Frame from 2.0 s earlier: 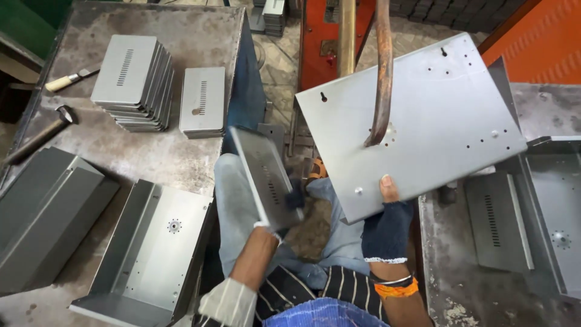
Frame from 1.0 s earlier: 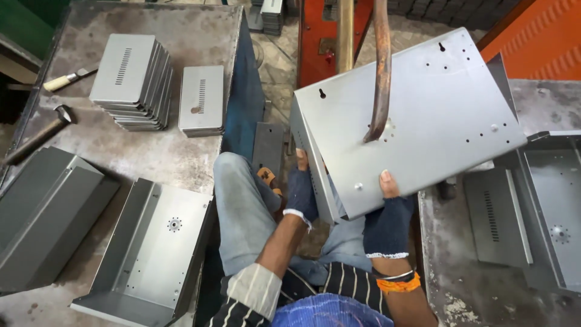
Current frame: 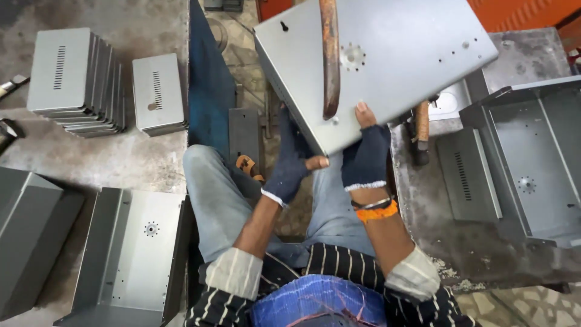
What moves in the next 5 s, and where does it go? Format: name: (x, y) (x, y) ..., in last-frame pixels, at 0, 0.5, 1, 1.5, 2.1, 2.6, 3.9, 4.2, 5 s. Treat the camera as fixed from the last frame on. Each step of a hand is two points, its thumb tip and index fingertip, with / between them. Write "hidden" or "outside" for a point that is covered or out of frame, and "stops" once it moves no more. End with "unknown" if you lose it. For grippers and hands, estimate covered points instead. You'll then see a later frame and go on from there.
grey sheet-metal enclosure body: (374, 59) (368, 43) (372, 44) (376, 61) (375, 59) (374, 51) (383, 49) (379, 43) (345, 48)
grey vented end plate: (286, 95) (283, 77) (287, 79) (299, 119) (353, 145) (356, 136) (377, 139) (374, 132) (338, 134)
left hand: (330, 163)/(285, 104) (323, 141)/(280, 83) (321, 141)/(284, 84) (296, 121)/(273, 91) (291, 111)/(303, 88) (293, 109)/(308, 93) (312, 125)/(317, 105) (304, 120)/(308, 100) (291, 128)/(273, 103)
right hand: (362, 110)/(360, 99) (356, 90)/(352, 81) (353, 90)/(355, 77) (372, 110)/(371, 93) (420, 98)/(397, 90) (426, 93)/(419, 90) (433, 79)/(411, 76) (432, 78)/(412, 78) (399, 78)/(384, 78)

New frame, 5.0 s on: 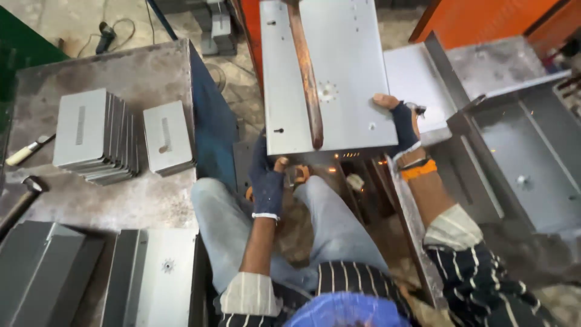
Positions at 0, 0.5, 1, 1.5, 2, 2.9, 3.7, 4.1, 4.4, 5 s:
grey sheet-metal enclosure body: (327, 74) (307, 77) (278, 80) (339, 111) (369, 115) (389, 113) (384, 100) (380, 101) (384, 110) (356, 202)
grey vented end plate: (331, 154) (311, 158) (274, 162) (299, 165) (299, 144) (307, 156) (301, 140) (298, 139) (305, 154) (297, 203)
left hand: (286, 153)/(267, 131) (256, 160)/(247, 151) (228, 154)/(222, 146) (287, 142)/(258, 138) (306, 132)/(286, 96) (310, 153)/(294, 114) (304, 129)/(289, 97) (271, 120)/(290, 106) (277, 119)/(293, 110) (253, 168)/(265, 165)
right hand: (381, 96)/(368, 98) (356, 99)/(337, 98) (331, 107)/(321, 106) (370, 136)/(376, 126) (329, 94)/(344, 105) (334, 101)/(355, 113) (329, 89)/(346, 94) (328, 95)/(344, 101) (335, 104)/(349, 106) (382, 147)/(377, 173)

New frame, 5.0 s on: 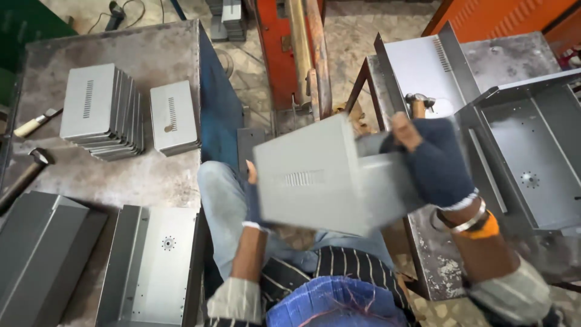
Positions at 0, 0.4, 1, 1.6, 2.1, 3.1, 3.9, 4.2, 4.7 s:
grey sheet-metal enclosure body: (363, 182) (316, 188) (243, 111) (247, 111) (244, 108) (239, 105) (240, 107) (240, 108) (241, 93)
grey vented end plate: (304, 180) (375, 184) (331, 129) (334, 117) (332, 111) (331, 116) (333, 120) (334, 113) (336, 101)
left hand: (262, 146)/(273, 145) (289, 140)/(278, 168) (284, 89)/(262, 97) (283, 81)/(264, 92) (278, 77)/(256, 91) (292, 84)/(272, 99) (295, 88)/(277, 99) (293, 90)/(278, 99) (298, 69)/(283, 75)
right hand: (394, 122)/(386, 150) (431, 139)/(459, 120) (327, 145)/(334, 100) (327, 131)/(333, 86) (327, 129)/(329, 86) (321, 136)/(332, 90) (323, 136)/(331, 96) (326, 137)/(335, 91) (339, 90)/(332, 77)

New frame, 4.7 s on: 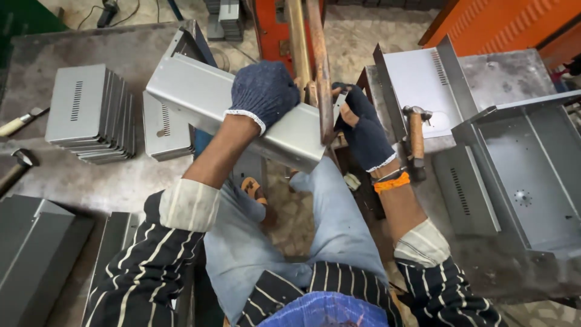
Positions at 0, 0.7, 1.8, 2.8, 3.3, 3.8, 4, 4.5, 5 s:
grey sheet-metal enclosure body: (238, 109) (245, 123) outside (513, 215) stops
grey vented end plate: (336, 116) (338, 128) hidden hidden hidden hidden hidden hidden hidden
grey sheet-metal enclosure body: (141, 269) (141, 269) (141, 269) (141, 269) (128, 290) outside (284, 151) (461, 110) (337, 122)
left hand: (298, 82)/(282, 87) (298, 95)/(284, 102) outside (215, 233)/(189, 223) (156, 264)/(138, 265) (203, 238)/(173, 202) (286, 218)/(243, 185) (394, 190)/(394, 178) (291, 177)/(301, 174)
right hand: (340, 105)/(333, 92) (341, 122)/(344, 100) (512, 150)/(528, 149) (256, 244)/(252, 231) (221, 269)/(199, 246) (207, 254)/(212, 188) (303, 202)/(339, 165) (415, 175)/(419, 159) (342, 175)/(340, 153)

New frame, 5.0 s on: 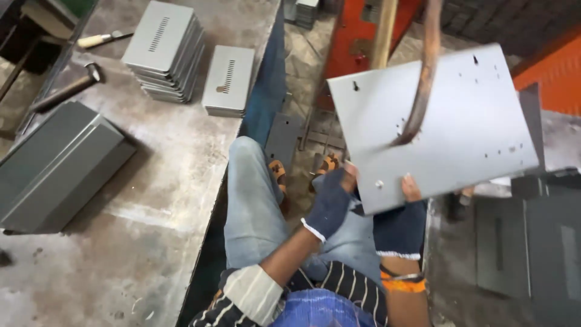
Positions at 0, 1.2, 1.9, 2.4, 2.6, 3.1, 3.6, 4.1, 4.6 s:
grey sheet-metal enclosure body: (434, 125) (441, 123) (448, 129) (440, 131) (441, 129) (440, 124) (464, 98) (469, 80) (474, 84)
grey vented end plate: (229, 77) (231, 52) (300, 131) (328, 162) (335, 155) (337, 147) (356, 121) (365, 96) (367, 100)
left hand: (350, 167)/(357, 169) (188, 86)/(206, 67) (300, 148)/(318, 162) (315, 152)/(332, 170) (323, 143)/(344, 159) (331, 148)/(351, 142) (385, 193)/(351, 123) (389, 166)/(359, 99) (384, 170)/(358, 106)
right hand: (406, 182)/(408, 161) (407, 178)/(404, 162) (416, 184)/(414, 170) (412, 184)/(412, 169) (413, 184)/(412, 169) (413, 177)/(414, 165) (433, 151)/(432, 139) (439, 127)/(434, 116) (437, 133)/(433, 117)

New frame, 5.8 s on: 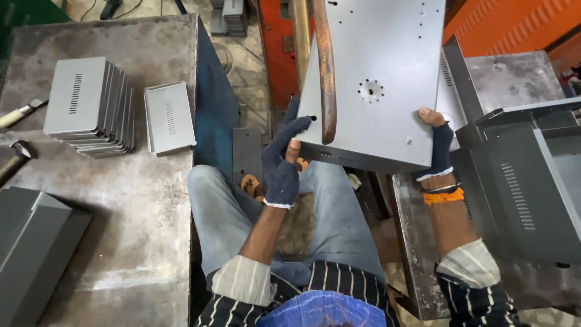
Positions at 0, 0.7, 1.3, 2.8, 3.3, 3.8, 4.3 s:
grey sheet-metal enclosure body: (377, 77) (376, 74) (371, 67) (307, 69) (341, 137) (389, 112) (404, 112)
grey vented end plate: (359, 160) (365, 158) (378, 147) (292, 150) (296, 159) (310, 147) (315, 150)
left hand: (297, 136)/(304, 122) (304, 142)/(309, 124) (318, 152)/(314, 128) (241, 137)/(248, 139) (290, 124)/(260, 113) (315, 142)/(298, 101) (320, 153)/(306, 106)
right hand: (424, 112)/(406, 105) (427, 106)/(404, 98) (429, 86)/(406, 85) (362, 100)/(345, 94) (375, 123)/(397, 104) (341, 92)/(362, 105) (351, 97)/(371, 110)

